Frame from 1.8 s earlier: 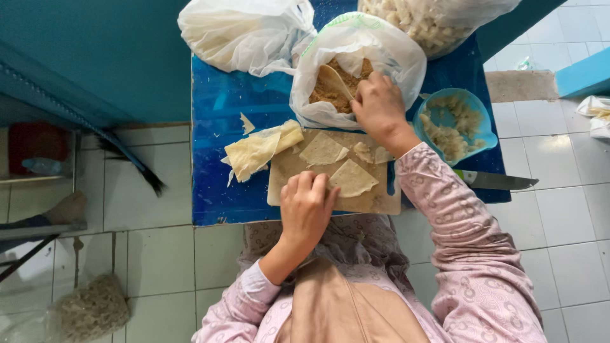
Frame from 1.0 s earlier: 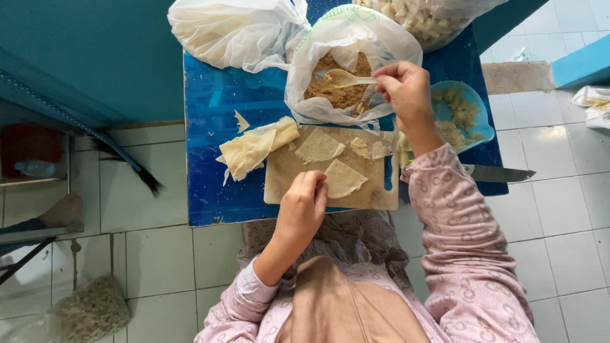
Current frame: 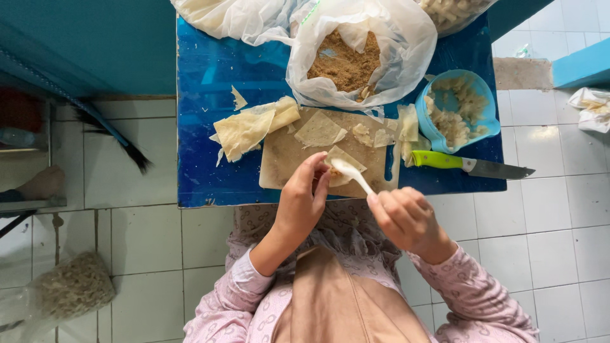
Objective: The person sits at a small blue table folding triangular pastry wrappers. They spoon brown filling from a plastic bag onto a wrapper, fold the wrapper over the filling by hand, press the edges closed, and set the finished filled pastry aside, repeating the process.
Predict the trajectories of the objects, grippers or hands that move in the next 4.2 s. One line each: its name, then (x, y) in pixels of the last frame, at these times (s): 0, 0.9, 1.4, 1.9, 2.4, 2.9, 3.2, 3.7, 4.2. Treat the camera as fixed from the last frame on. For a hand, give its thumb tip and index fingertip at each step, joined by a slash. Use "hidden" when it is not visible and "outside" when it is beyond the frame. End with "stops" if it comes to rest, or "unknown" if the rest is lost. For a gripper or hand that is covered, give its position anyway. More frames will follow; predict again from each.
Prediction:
white plastic spoon: (353, 173) (338, 65) stops
left hand: (328, 176)/(323, 154) (331, 183)/(327, 158) (326, 187)/(334, 172) (322, 196)/(330, 174) (332, 178)/(327, 177) (326, 182)/(328, 173) (327, 170)/(323, 166) (326, 191)/(327, 179) (323, 188)/(327, 165)
right hand: (369, 199)/(367, 191) (351, 171)/(351, 162) (358, 187)/(351, 175) (359, 191)/(345, 174) (346, 179)/(352, 175) (346, 182)/(343, 173) (343, 168)/(346, 163) (341, 188)/(344, 179) (337, 185)/(337, 175)

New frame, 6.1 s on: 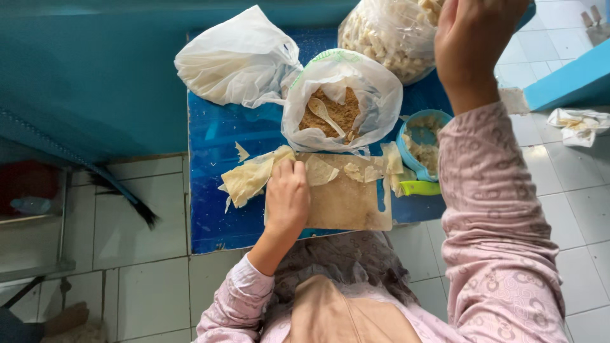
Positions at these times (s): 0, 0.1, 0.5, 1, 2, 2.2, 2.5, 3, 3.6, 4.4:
white plastic spoon: (325, 115) (325, 115) (325, 111) (331, 112) (320, 194) (337, 128) (341, 112) stops
triangular pastry wrapper: (320, 171) (322, 171) (323, 172) (311, 190) (308, 200) (313, 198) (309, 197) (307, 193) stops
left hand: (302, 177)/(301, 174) (309, 178)/(306, 174) (315, 176)/(311, 165) (301, 195)/(294, 177) (299, 203)/(290, 182) (304, 203)/(298, 188) (305, 207)/(300, 202) (306, 209)/(305, 198) (301, 224)/(304, 204) (299, 212)/(298, 205)

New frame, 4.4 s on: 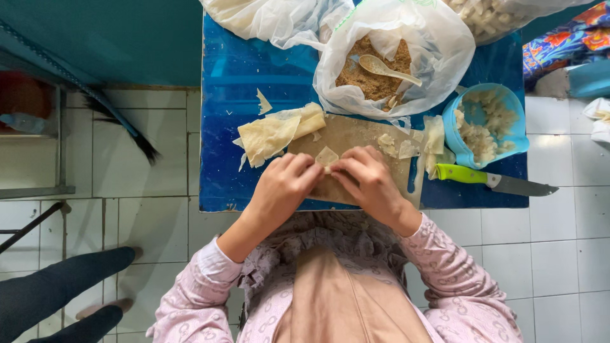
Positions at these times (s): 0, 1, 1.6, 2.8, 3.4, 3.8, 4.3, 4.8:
triangular pastry wrapper: (326, 159) (326, 176) (320, 172) hidden hidden hidden hidden hidden
thin pastry wrapper sheets: hidden hidden hidden hidden (288, 123) (285, 113) (327, 143) (286, 140)
left hand: (318, 178)/(318, 171) (314, 195)/(317, 174) (312, 197)/(320, 174) (256, 157)/(240, 133) (267, 149)/(265, 138) (281, 151)/(282, 136) (325, 155)/(327, 143) (280, 149)/(272, 137)
right hand: (337, 174)/(335, 167) (338, 192)/(334, 175) (334, 188)/(330, 164) outside (294, 122)/(294, 116) (295, 107)/(293, 106) (350, 152)/(345, 148) (337, 134)/(338, 124)

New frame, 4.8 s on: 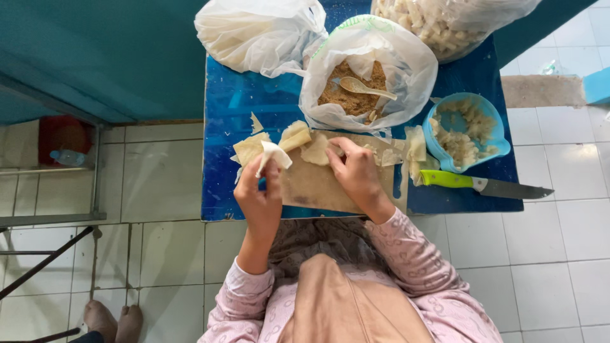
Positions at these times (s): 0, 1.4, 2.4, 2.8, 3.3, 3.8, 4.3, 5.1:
thin pastry wrapper sheets: (274, 154) (326, 155) stops
folded bunch of pastry wrappers: (295, 136) (295, 136) (307, 191) (326, 191) (352, 217) (359, 196) (341, 202) (340, 201)
left hand: (273, 164)/(265, 153) (318, 163)/(315, 151) (284, 159)/(278, 144) (316, 216)/(304, 200) (342, 221)/(345, 215) (337, 200)/(341, 189) (337, 202)/(349, 180) (344, 204)/(342, 198)
right hand: (328, 150)/(329, 140) (340, 158)/(343, 153) (310, 195)/(309, 180) (335, 185)/(334, 179) (350, 211)/(352, 193) (360, 211)/(362, 205) (350, 203)/(348, 199) (356, 203)/(353, 203)

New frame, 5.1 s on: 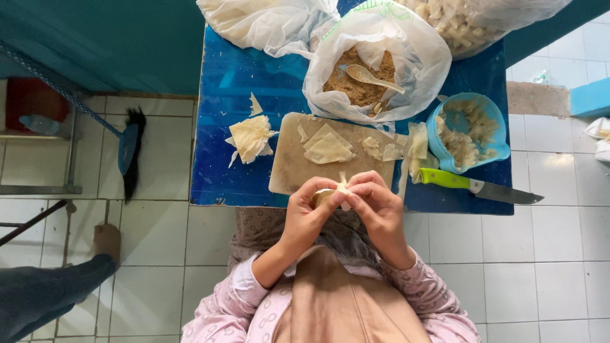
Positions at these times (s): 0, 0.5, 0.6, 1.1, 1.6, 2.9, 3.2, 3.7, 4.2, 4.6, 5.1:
folded bunch of pastry wrappers: (335, 193) (318, 179) (290, 184) (321, 204) (347, 200) (338, 177) (358, 171) (325, 185) (333, 157) (306, 170) (317, 178)
torn pastry wrapper piece: hidden (360, 171) (365, 175) (340, 188) (371, 193) (386, 165) stops
left hand: (339, 196)/(338, 190) (294, 181)/(297, 178) (277, 178)/(279, 177) (332, 202)/(343, 197) (358, 204)/(357, 198) (325, 177)/(332, 148) (290, 172)/(297, 154) (326, 182)/(325, 176) (326, 155)/(321, 152) (280, 152)/(297, 127) (306, 164)/(316, 136)
right hand: (352, 196)/(348, 196) (381, 173)/(372, 164) (387, 171)/(378, 163) (344, 221)/(338, 210) (381, 195)/(380, 190) (348, 179)/(347, 177) (369, 172)/(370, 167) (340, 188)/(339, 177) (341, 155)/(346, 152) (315, 181)/(322, 168) (327, 185)/(329, 181)

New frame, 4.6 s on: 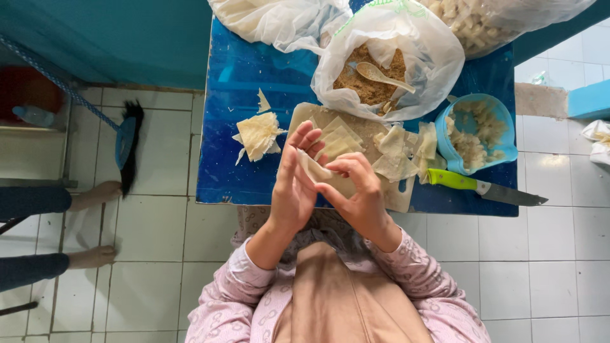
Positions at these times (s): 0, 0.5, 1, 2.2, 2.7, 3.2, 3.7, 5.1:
stack of pastry wrappers: (258, 135) (258, 135) (258, 135) (267, 123) (248, 134) (258, 123) (264, 131) (251, 132)
folded bunch of pastry wrappers: (315, 169) (325, 177) (339, 175) hidden hidden hidden hidden hidden
small bunch of pastry wrappers: hidden hidden hidden hidden (313, 112) (280, 89) stops
left hand: (288, 150)/(305, 124) (314, 163)/(324, 134) (327, 171)/(325, 161) (274, 134)/(265, 113) (234, 126)/(249, 123) (257, 138)/(255, 114) (258, 141)/(263, 120) (317, 198)/(315, 191)
right hand: (322, 180)/(330, 166) (334, 184)/(337, 180) (352, 172)/(351, 168) (280, 118)/(275, 118) (319, 105)/(318, 99) (263, 132)/(261, 127) (273, 138)/(268, 137) (338, 200)/(350, 175)

